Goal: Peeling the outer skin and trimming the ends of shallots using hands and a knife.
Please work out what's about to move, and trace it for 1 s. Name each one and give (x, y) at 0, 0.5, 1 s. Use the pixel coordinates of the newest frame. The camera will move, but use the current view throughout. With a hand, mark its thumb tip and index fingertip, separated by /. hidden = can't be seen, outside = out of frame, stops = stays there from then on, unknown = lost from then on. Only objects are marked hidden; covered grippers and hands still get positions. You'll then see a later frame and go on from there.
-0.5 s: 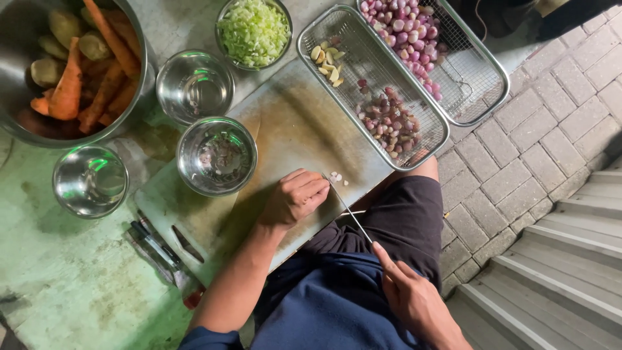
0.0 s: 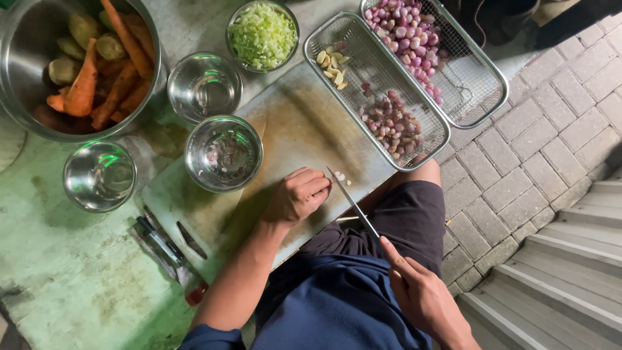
kitchen knife: (359, 210) (352, 207) (334, 182)
left hand: (325, 180)/(327, 188) (324, 180)/(322, 193) (318, 179)/(313, 197)
right hand: (393, 274)/(383, 238) (385, 267)/(375, 231) (367, 241)/(356, 206)

